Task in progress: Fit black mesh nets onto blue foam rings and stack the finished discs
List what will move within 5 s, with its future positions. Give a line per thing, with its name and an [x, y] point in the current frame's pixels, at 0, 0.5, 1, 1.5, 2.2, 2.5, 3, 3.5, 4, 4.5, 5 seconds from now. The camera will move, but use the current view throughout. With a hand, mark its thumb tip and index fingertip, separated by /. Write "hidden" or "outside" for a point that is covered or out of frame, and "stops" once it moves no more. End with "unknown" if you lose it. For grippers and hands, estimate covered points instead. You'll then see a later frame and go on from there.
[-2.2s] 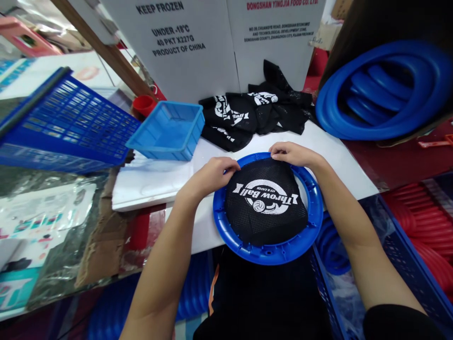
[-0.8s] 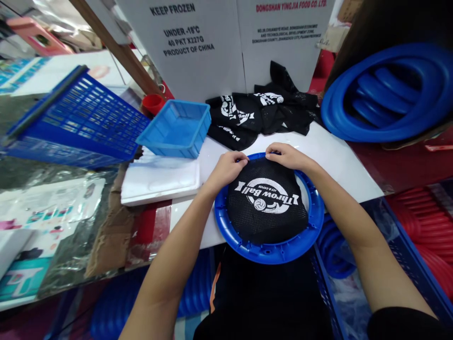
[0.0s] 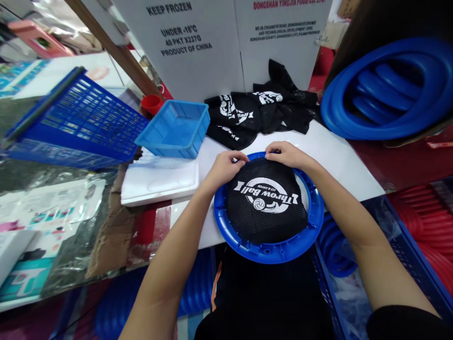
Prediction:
blue ring with pegs: [268, 207] [268, 207] [269, 208] [268, 213] [267, 212] [266, 212] [266, 212] [268, 212] [259, 212] [268, 211] [266, 212]
black Throw Ball mesh net: [266, 199] [265, 201] [266, 201] [265, 204] [264, 205] [264, 205] [263, 204] [265, 204] [256, 206] [264, 205] [263, 207]
left hand: [242, 162]/[250, 163] [245, 164]/[250, 166] [249, 163]/[252, 165] [249, 160]/[252, 164] [248, 162]/[251, 163] [251, 165]/[253, 168] [250, 166]/[249, 168] [249, 167]/[262, 163] [245, 166]/[246, 165] [239, 169]/[240, 174] [246, 166]/[251, 166]
right hand: [265, 156]/[266, 158] [266, 156]/[266, 158] [258, 160]/[258, 161] [252, 158]/[252, 160] [254, 159]/[252, 161] [254, 160]/[252, 161] [254, 160]/[251, 161] [265, 166]/[258, 164] [275, 154]/[269, 149] [259, 167]/[251, 163] [258, 166]/[249, 165]

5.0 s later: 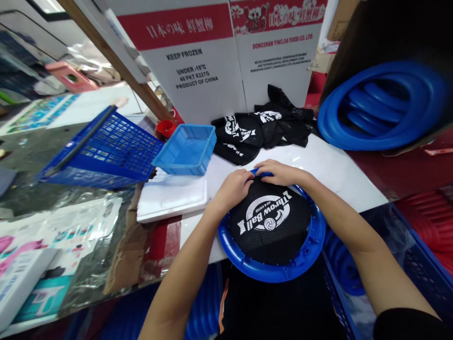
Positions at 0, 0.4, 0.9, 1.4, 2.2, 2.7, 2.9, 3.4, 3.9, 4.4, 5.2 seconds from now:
blue ring with pegs: [272, 225] [268, 221] [271, 221] [270, 215] [270, 206] [271, 206] [271, 207] [269, 211] stops
black Throw Ball mesh net: [268, 219] [264, 216] [268, 217] [269, 212] [270, 203] [270, 203] [271, 202] [268, 205] stops
left hand: [251, 180]/[255, 180] [243, 179]/[248, 175] [257, 190]/[256, 184] [251, 189]/[241, 188] [245, 189]/[242, 187] [241, 184]/[240, 184] [238, 180]/[238, 183] [235, 179]/[238, 180] [235, 180]/[237, 180] [235, 180]/[237, 180] [239, 181]/[238, 183]
right hand: [262, 179]/[254, 179] [265, 177]/[262, 175] [269, 190]/[272, 187] [273, 179]/[276, 178] [274, 174]/[274, 172] [272, 169]/[273, 170] [271, 164]/[271, 165] [272, 163]/[272, 164] [271, 164]/[272, 165] [275, 166]/[273, 167] [275, 169]/[272, 170]

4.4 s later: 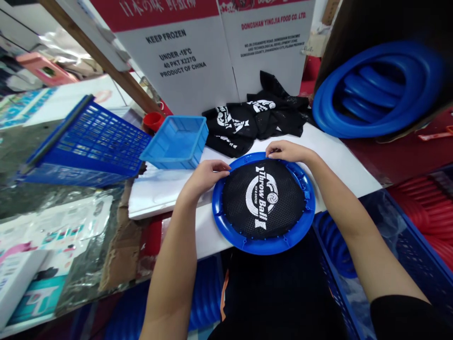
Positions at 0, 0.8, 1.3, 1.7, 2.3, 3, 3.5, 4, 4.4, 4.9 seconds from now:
blue ring with pegs: [264, 202] [264, 203] [264, 204] [268, 209] [267, 208] [267, 208] [268, 208] [267, 209] [269, 212] [267, 215]
black Throw Ball mesh net: [263, 197] [263, 198] [263, 199] [266, 203] [265, 202] [265, 202] [266, 202] [265, 203] [267, 207] [265, 209]
left hand: [229, 173]/[231, 172] [233, 173]/[233, 176] [246, 179]/[245, 174] [241, 172]/[239, 174] [239, 171]/[239, 169] [238, 169]/[238, 165] [238, 166]/[241, 167] [250, 178]/[251, 173] [250, 181]/[250, 177] [245, 169]/[245, 171]
right hand: [269, 157]/[268, 158] [270, 160]/[267, 161] [260, 170]/[254, 169] [261, 166]/[262, 163] [261, 159]/[260, 161] [262, 158]/[260, 160] [263, 159]/[260, 161] [264, 159]/[257, 165] [258, 174]/[251, 175] [253, 172]/[255, 171]

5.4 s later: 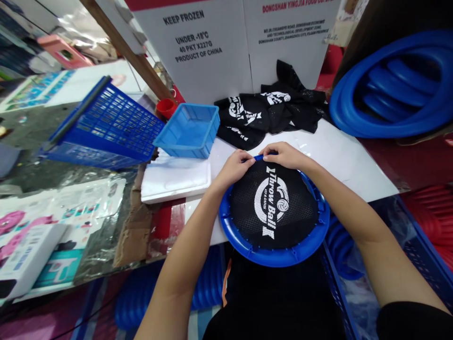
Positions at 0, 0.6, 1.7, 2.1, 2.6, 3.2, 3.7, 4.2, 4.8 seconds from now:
left hand: [253, 160]/[255, 164] [253, 161]/[254, 164] [250, 169]/[250, 173] [259, 166]/[262, 162] [261, 170]/[268, 164] [261, 169]/[268, 162] [259, 168]/[268, 161] [263, 168]/[267, 162] [268, 171]/[270, 158]
right hand: [263, 158]/[263, 160] [265, 158]/[263, 160] [277, 162]/[275, 165] [273, 161]/[274, 164] [273, 158]/[270, 160] [272, 156]/[271, 158] [271, 156]/[269, 159] [282, 156]/[274, 163] [301, 127]/[292, 123]

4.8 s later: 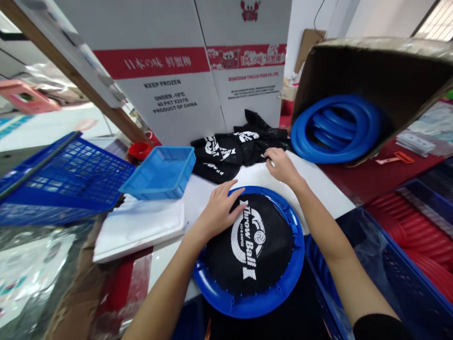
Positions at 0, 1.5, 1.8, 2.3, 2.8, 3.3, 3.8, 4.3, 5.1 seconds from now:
blue ring with pegs: [248, 250] [250, 263] [251, 251] [252, 247] stops
black Throw Ball mesh net: [248, 242] [250, 256] [249, 244] [251, 240] stops
left hand: [244, 204]/[246, 191] [274, 225]/[250, 209] [249, 209]/[247, 207] [231, 203]/[231, 205] [228, 201]/[229, 202] [230, 213]/[229, 210] [228, 206]/[227, 207] [225, 202]/[226, 202] [227, 198]/[230, 198]
right hand: [270, 160]/[263, 157] [267, 166]/[261, 165] [253, 204]/[247, 200] [250, 197]/[251, 197] [247, 195]/[248, 193] [246, 192]/[246, 194] [248, 193]/[249, 196] [243, 194]/[243, 195] [240, 191]/[241, 192]

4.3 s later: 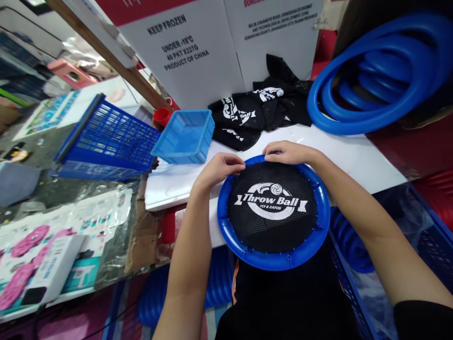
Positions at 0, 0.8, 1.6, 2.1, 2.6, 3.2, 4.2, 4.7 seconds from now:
blue ring with pegs: [274, 212] [271, 211] [270, 211] [272, 211] [269, 211] [269, 209] [276, 200] [266, 193]
black Throw Ball mesh net: [272, 205] [269, 204] [268, 204] [269, 204] [269, 203] [270, 202] [275, 194] [266, 183]
smooth blue cover ring: [367, 86] [367, 86] [367, 86] [367, 86] [365, 86] [358, 90] [351, 94] [331, 77]
left hand: [245, 168]/[246, 168] [247, 163]/[250, 164] [251, 160]/[253, 159] [249, 162]/[253, 162] [260, 165]/[261, 160] [273, 170]/[271, 160] [301, 281]/[315, 276] [294, 243]/[269, 213]
right hand: [264, 160]/[264, 162] [260, 158]/[262, 159] [262, 158]/[260, 159] [263, 159]/[260, 160] [314, 124]/[318, 112] [313, 125]/[311, 115] [320, 137]/[319, 119] [360, 144]/[359, 86]

